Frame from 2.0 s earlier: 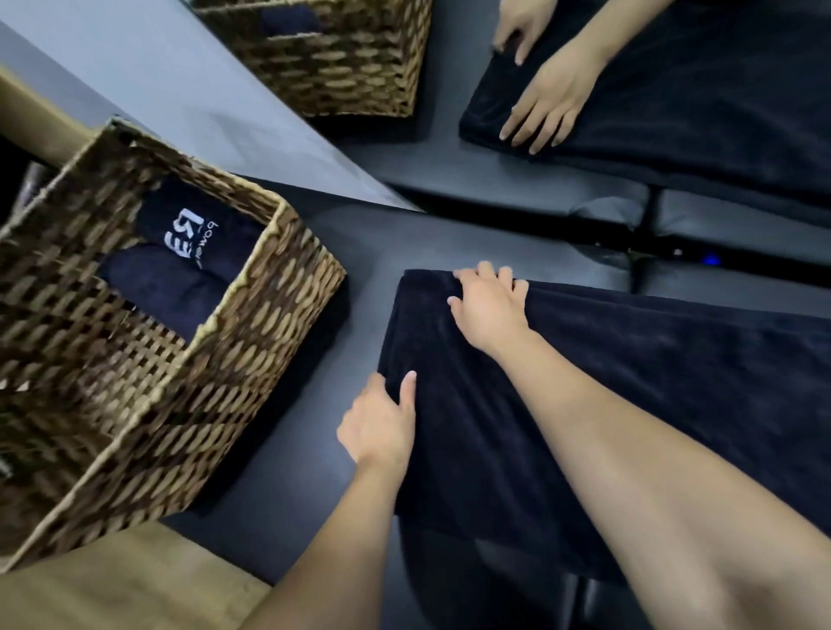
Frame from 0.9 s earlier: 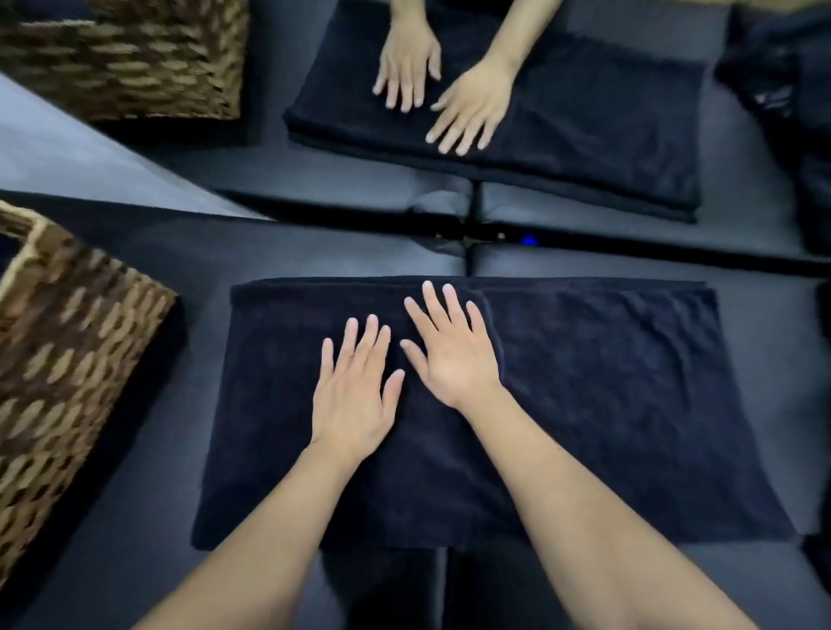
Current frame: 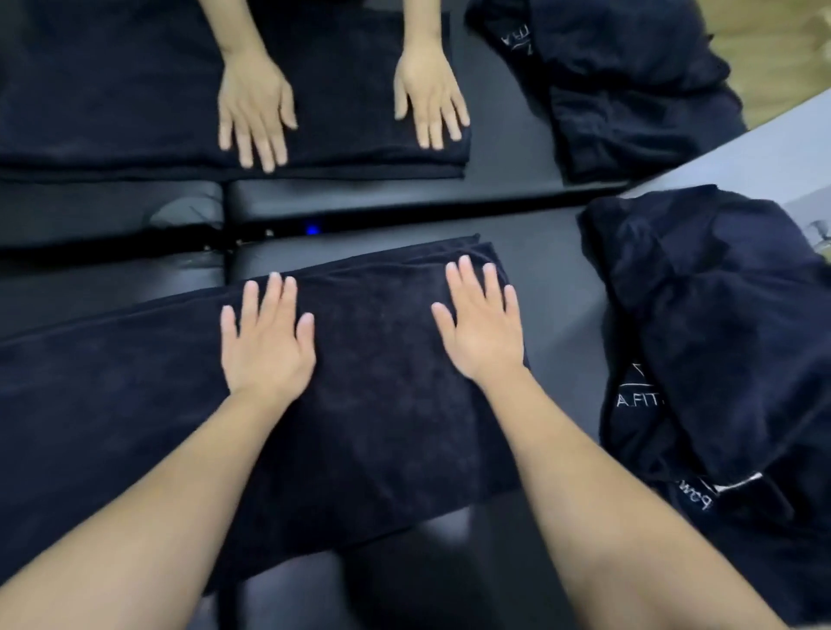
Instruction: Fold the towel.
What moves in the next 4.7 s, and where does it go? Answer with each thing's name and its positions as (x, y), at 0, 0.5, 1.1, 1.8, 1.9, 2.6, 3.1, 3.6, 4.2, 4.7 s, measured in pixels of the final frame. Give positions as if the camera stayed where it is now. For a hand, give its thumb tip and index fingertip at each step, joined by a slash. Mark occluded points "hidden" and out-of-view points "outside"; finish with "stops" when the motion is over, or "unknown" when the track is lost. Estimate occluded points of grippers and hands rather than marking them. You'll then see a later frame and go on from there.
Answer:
dark navy towel: (260, 416) (278, 400) (270, 422) (271, 438) (283, 456) (341, 532) (363, 623) (370, 584) (369, 572) (369, 575)
left hand: (298, 315)/(276, 284) (397, 310)/(382, 273) (497, 405)/(454, 355) (519, 533)/(507, 466) (522, 569)/(511, 499) (538, 619)/(519, 564) outside outside outside outside
right hand: (451, 306)/(469, 270) (452, 287)/(457, 250) (459, 277)/(490, 245) (494, 341)/(524, 313) (506, 368)/(537, 334) (567, 455)/(569, 390) (597, 589)/(567, 527) (591, 554)/(532, 522) (578, 524)/(530, 508) (586, 499)/(540, 485)

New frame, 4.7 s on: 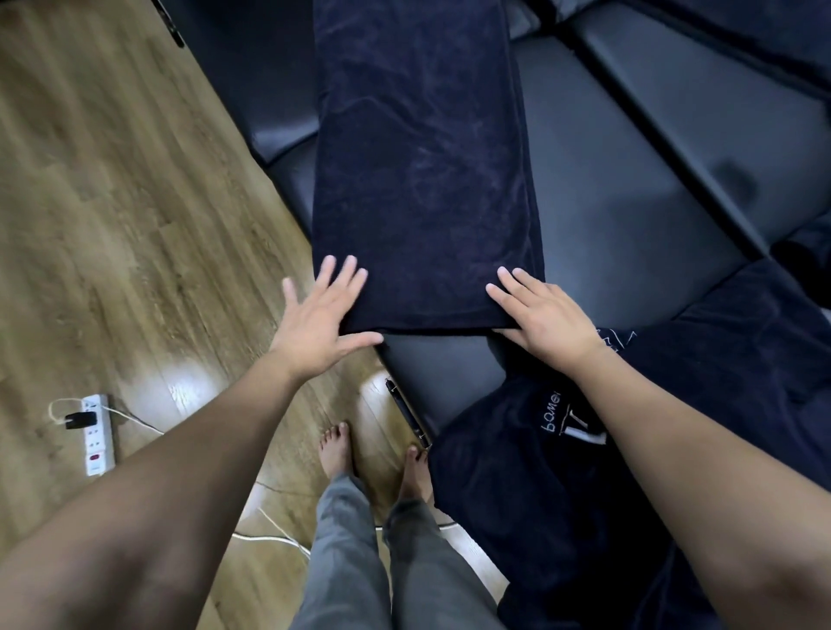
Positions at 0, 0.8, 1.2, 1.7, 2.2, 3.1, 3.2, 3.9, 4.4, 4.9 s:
left hand: (378, 330)/(362, 269) (324, 297)/(335, 273) (316, 284)/(345, 290) (300, 253)/(327, 267) (353, 277)/(353, 246) (329, 255)/(314, 279) (329, 255)/(316, 277) (327, 244)/(319, 263) (378, 278)/(365, 269) (370, 270)/(362, 258)
right hand: (500, 336)/(497, 288) (537, 310)/(532, 267) (549, 300)/(531, 281) (568, 251)/(540, 263) (506, 281)/(503, 262) (515, 261)/(523, 272) (518, 269)/(530, 276) (541, 256)/(533, 252) (531, 260)/(530, 259) (489, 286)/(497, 251)

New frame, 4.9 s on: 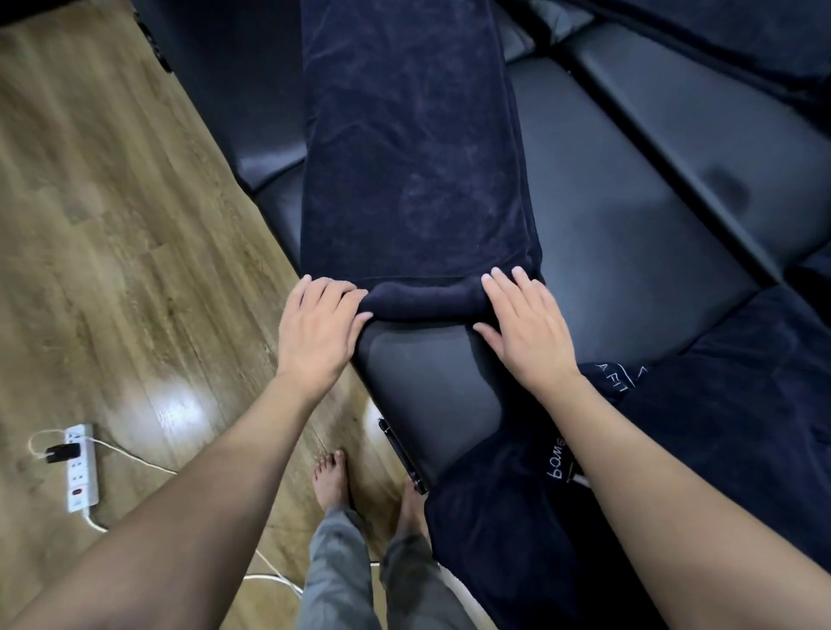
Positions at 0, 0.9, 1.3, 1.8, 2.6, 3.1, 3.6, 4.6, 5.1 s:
dark navy towel: (410, 156) (411, 170) (410, 162) (411, 169) (414, 185) (415, 176) (415, 173) (413, 147) (415, 142)
left hand: (361, 305)/(352, 292) (341, 273)/(328, 290) (347, 292)/(349, 279) (364, 272)/(352, 297) (419, 277)/(396, 291) (406, 253)/(383, 279) (409, 248)/(389, 265) (410, 211)/(394, 235) (412, 210)/(394, 231)
right hand: (488, 319)/(496, 282) (493, 277)/(506, 292) (476, 297)/(498, 284) (489, 284)/(499, 294) (446, 291)/(469, 301) (436, 284)/(458, 285) (438, 244)/(454, 266) (437, 238)/(454, 242) (439, 238)/(453, 230)

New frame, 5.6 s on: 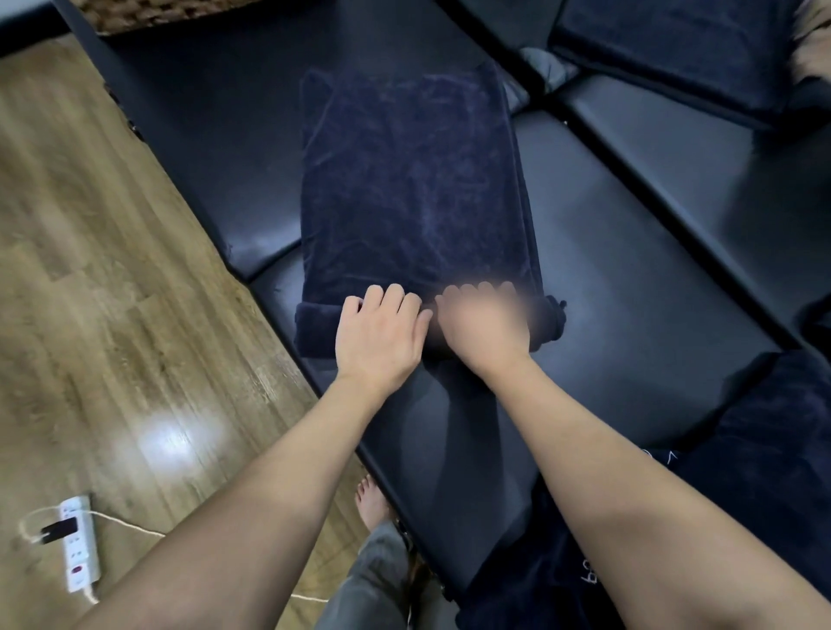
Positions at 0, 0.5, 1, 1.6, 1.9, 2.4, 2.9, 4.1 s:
dark navy towel: (418, 230) (419, 222) (415, 211) (426, 216) (428, 216) (427, 209) (426, 223) (432, 227)
left hand: (417, 306)/(397, 319) (422, 278)/(401, 299) (418, 251)/(401, 280) (411, 274)/(390, 291) (417, 238)/(398, 272) (415, 248)/(397, 275) (416, 263)/(398, 291) (435, 248)/(409, 279)
right hand: (447, 291)/(464, 309) (461, 281)/(477, 295) (450, 282)/(466, 274) (444, 258)/(462, 286) (444, 278)/(461, 271) (451, 269)/(463, 271) (446, 265)/(464, 296) (448, 295)/(470, 286)

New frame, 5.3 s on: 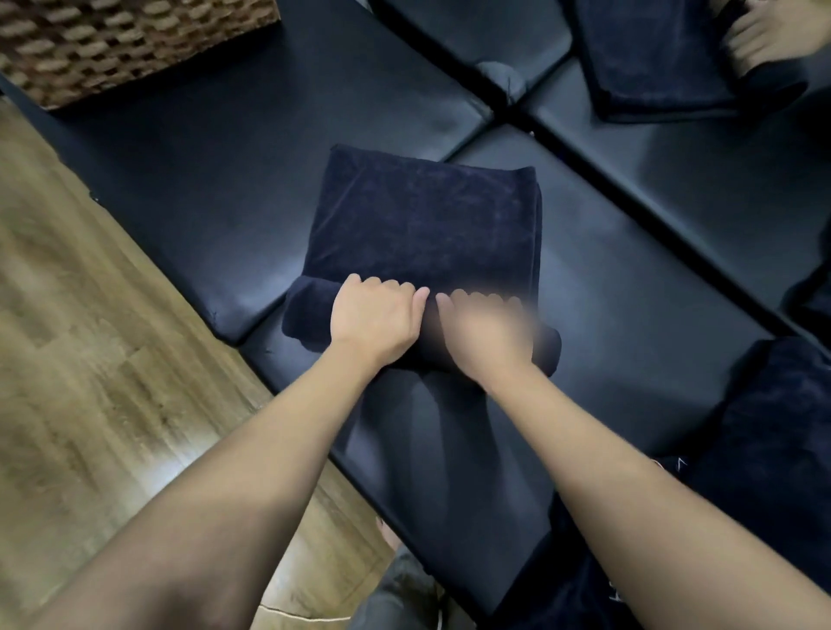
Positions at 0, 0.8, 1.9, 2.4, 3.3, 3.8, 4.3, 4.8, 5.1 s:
dark navy towel: (423, 273) (419, 290) (415, 311) (410, 317) (408, 313) (411, 313) (407, 314) (403, 312) (406, 324)
left hand: (417, 289)/(393, 315) (413, 296)/(388, 324) (408, 292)/(384, 332) (371, 321)/(352, 345) (386, 340)/(359, 328) (371, 283)/(354, 322) (384, 289)/(361, 309) (385, 306)/(368, 312) (383, 277)/(364, 305)
right hand: (443, 297)/(461, 317) (444, 301)/(462, 317) (435, 326)/(456, 333) (425, 310)/(451, 330) (446, 286)/(475, 314) (438, 309)/(463, 293) (443, 269)/(463, 297) (418, 271)/(444, 296) (416, 268)/(439, 296)

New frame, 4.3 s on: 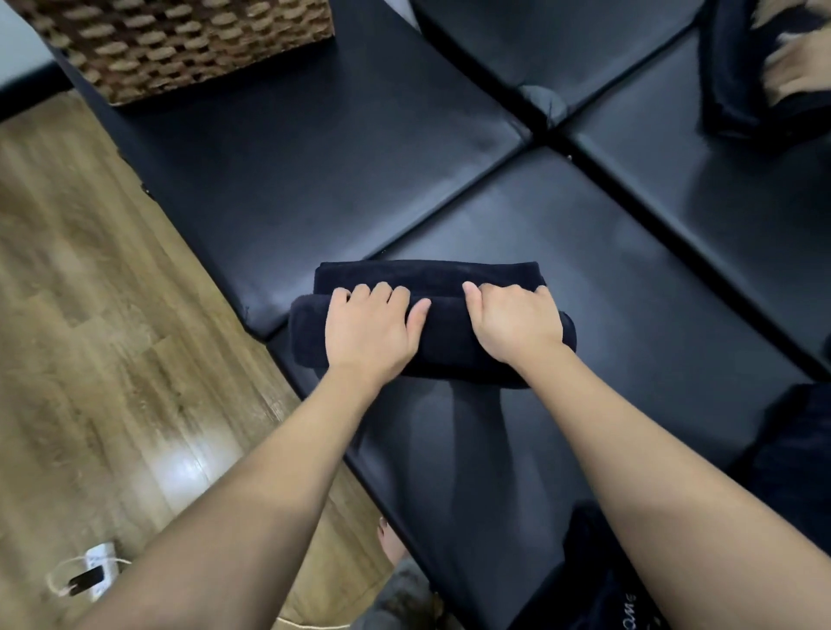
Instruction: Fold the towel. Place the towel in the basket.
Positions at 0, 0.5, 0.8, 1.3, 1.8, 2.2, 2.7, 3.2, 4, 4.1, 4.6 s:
dark navy towel: (435, 325) (431, 323) (433, 335) (430, 331) (426, 342) (407, 355) (417, 383) (412, 365) outside outside outside
left hand: (416, 299)/(390, 316) (415, 315)/(397, 319) (415, 287)/(393, 313) (408, 293)/(398, 304) (404, 295)/(412, 289) (402, 350)/(357, 327) (403, 348)/(381, 334) (372, 300)/(362, 268) unknown
right hand: (475, 283)/(492, 313) (451, 284)/(474, 310) (448, 280)/(467, 310) (454, 292)/(469, 316) (446, 294)/(459, 330) (446, 311)/(461, 340) (440, 336)/(433, 371) (427, 306)/(437, 322) unknown

